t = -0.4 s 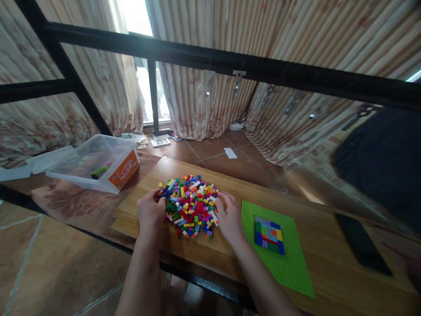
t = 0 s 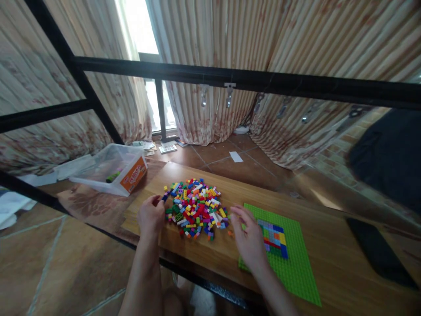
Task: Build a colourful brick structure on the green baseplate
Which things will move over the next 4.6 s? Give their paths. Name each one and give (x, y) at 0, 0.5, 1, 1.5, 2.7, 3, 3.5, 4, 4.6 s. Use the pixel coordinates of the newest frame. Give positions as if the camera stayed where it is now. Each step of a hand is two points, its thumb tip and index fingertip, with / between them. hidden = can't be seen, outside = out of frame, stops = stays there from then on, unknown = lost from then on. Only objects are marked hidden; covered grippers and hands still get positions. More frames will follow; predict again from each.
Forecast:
blue square brick: (158, 200) (251, 217) (290, 226) (302, 227) (288, 223) (285, 222) (272, 225) (266, 228) (265, 229)
blue square brick: hidden (248, 216) hidden hidden hidden (259, 243) stops
left hand: (161, 201)/(159, 197) (254, 221)/(251, 217) (282, 230)/(280, 232) (270, 221)/(275, 223) (259, 232)/(263, 218) (253, 225)/(259, 217) (254, 228)/(261, 219) (254, 227)/(260, 219) (258, 230)/(271, 226)
right hand: (232, 215)/(228, 210) (255, 226)/(250, 215) (292, 231)/(289, 222) (303, 229)/(300, 221) (285, 226)/(285, 217) (281, 225)/(280, 218) (271, 230)/(269, 220) (265, 234)/(263, 224) (263, 232)/(262, 223)

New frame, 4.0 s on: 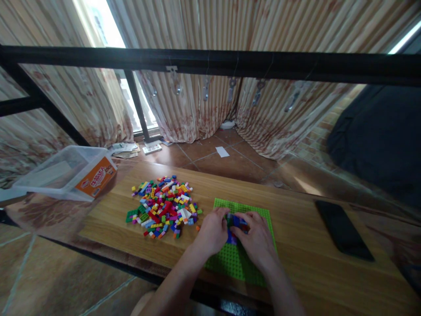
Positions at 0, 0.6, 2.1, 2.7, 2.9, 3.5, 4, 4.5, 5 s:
left hand: (223, 221)/(231, 212) (226, 224)/(240, 217) (221, 218)/(235, 217) (161, 183)/(163, 183) (166, 181)/(166, 181) (169, 180)/(168, 183) (241, 220)/(241, 221) (222, 206)/(228, 208) (227, 210)/(233, 210)
right hand: (234, 226)/(234, 217) (233, 225)/(233, 216) (250, 217)/(246, 211) (249, 215)/(245, 214) (244, 214)/(241, 214) (252, 214)/(247, 214) (251, 214)/(243, 207) (248, 212)/(243, 209) (242, 215)/(237, 214)

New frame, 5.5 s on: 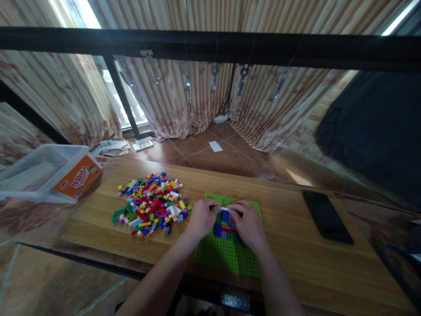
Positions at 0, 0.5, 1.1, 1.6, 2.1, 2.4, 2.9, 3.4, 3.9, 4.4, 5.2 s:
small light blue brick: hidden hidden hidden hidden hidden (208, 208) (219, 212) stops
left hand: (218, 207)/(223, 211) (217, 208)/(223, 213) (213, 200)/(219, 198) unknown
right hand: (230, 208)/(226, 209) (230, 209)/(226, 209) (247, 200)/(243, 199) unknown

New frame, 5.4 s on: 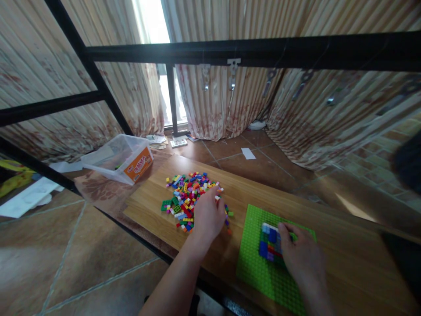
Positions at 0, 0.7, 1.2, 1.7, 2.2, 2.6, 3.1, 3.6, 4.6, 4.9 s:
red brick: hidden (199, 199) (253, 225) (234, 217) (230, 220) (220, 211) (235, 216) (273, 237) (278, 232) hidden
left hand: (220, 200)/(221, 189) (200, 202)/(201, 204) (251, 230)/(253, 231) (237, 224)/(235, 221) (229, 222)/(229, 224) (223, 216)/(223, 212) (237, 220)/(238, 217) (267, 233)/(273, 227) (263, 234)/(271, 225) (264, 243)/(280, 228)
right hand: (281, 225)/(281, 228) (284, 223)/(282, 224) (260, 223)/(253, 221) (235, 219)/(230, 217) (233, 215)/(226, 216) (228, 219)/(224, 211) (240, 225)/(235, 212) (273, 244)/(267, 230) (285, 233)/(280, 223) (284, 232)/(281, 222)

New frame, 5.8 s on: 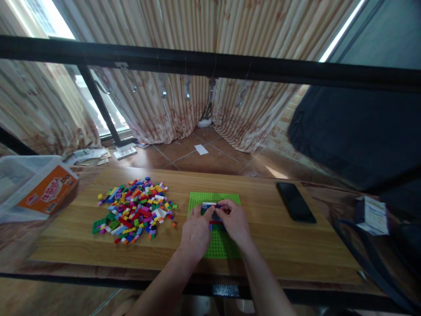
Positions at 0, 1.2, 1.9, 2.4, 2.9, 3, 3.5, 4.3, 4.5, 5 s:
black smartphone: (295, 202) (291, 200) hidden hidden (298, 213) stops
left hand: (203, 224)/(213, 208) (203, 211)/(203, 200) (203, 210)/(202, 200) (204, 209)/(203, 200) (204, 209)/(202, 200) (204, 209)/(202, 200) (204, 211)/(203, 200) (205, 215)/(206, 203) stops
right hand: (217, 208)/(217, 206) (281, 199)/(300, 199) unknown

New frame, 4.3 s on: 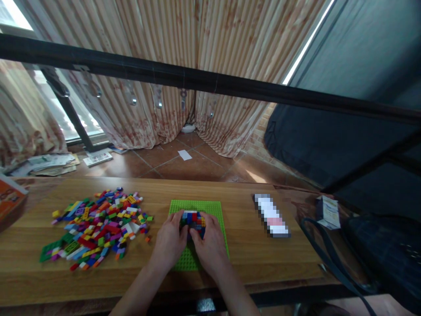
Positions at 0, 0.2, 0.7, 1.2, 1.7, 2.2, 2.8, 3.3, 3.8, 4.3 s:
left hand: (183, 226)/(184, 213) (183, 227)/(184, 213) (183, 228)/(184, 213) (183, 229)/(185, 213) (179, 229)/(181, 212) (180, 228)/(185, 212) (197, 234)/(195, 213) (195, 232)/(192, 212) (193, 235)/(191, 212) (183, 230)/(177, 207)
right hand: (196, 229)/(199, 213) (196, 229)/(199, 213) (195, 230)/(198, 215) (194, 231)/(197, 217) (201, 223)/(204, 213) (212, 220)/(208, 217) (206, 224)/(201, 222) (204, 224)/(199, 222) (202, 223)/(196, 223) (203, 223)/(200, 220)

